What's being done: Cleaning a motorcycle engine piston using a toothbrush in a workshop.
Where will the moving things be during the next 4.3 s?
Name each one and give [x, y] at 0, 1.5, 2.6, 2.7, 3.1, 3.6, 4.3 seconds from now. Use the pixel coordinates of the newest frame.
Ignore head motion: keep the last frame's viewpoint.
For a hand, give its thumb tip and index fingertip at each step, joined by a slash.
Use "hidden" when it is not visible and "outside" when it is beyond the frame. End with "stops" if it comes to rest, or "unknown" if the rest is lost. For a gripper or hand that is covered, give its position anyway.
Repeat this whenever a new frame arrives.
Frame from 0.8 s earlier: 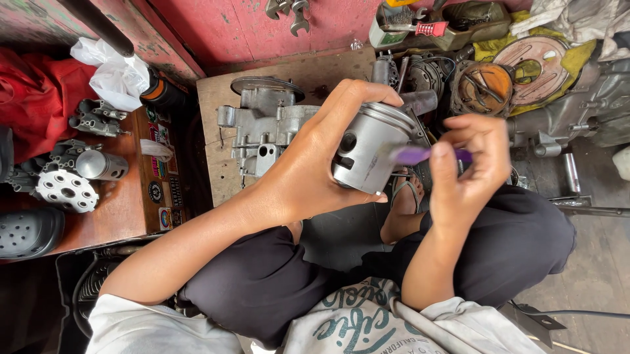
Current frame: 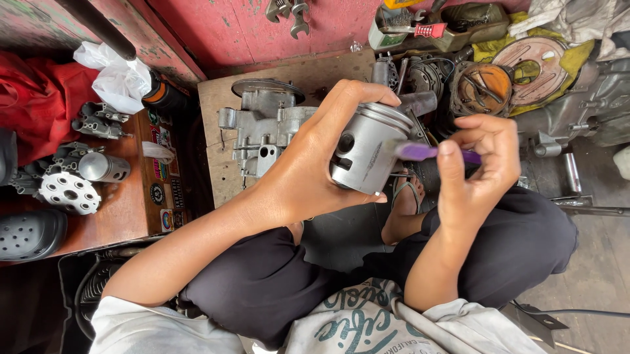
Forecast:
purple toothbrush: [435, 153] [400, 175] [422, 160] [402, 176] [411, 170] [402, 175] [429, 162]
left hand: [385, 196]/[395, 105] [392, 185]/[392, 103] [386, 190]/[388, 99] [393, 181]/[389, 99] [393, 184]/[387, 100] [401, 177]/[388, 99] [398, 198]/[387, 98]
right hand: [442, 142]/[459, 128] [413, 159]/[432, 139] [429, 149]/[444, 131] [413, 161]/[428, 140] [419, 156]/[433, 136] [415, 159]/[433, 137] [437, 151]/[452, 133]

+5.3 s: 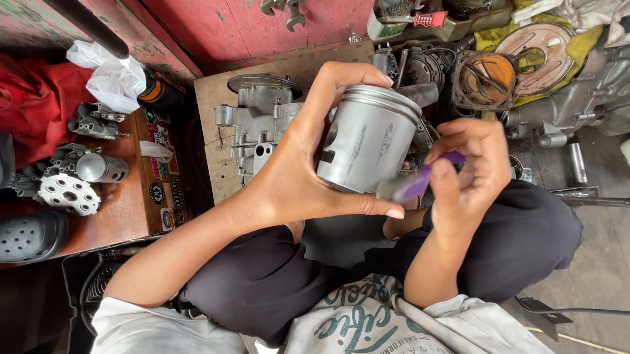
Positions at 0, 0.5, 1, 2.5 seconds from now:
silver engine piston: [368, 139] [371, 151] [368, 152] [372, 157]
purple toothbrush: [423, 177] [447, 169] [444, 168] [435, 172]
left hand: [400, 210]/[380, 83] [393, 241]/[382, 85] [393, 238]/[381, 86] [398, 233]/[390, 98]
right hand: [440, 161]/[447, 134] [462, 154]/[466, 132] [459, 156]/[468, 130] [453, 154]/[459, 130]

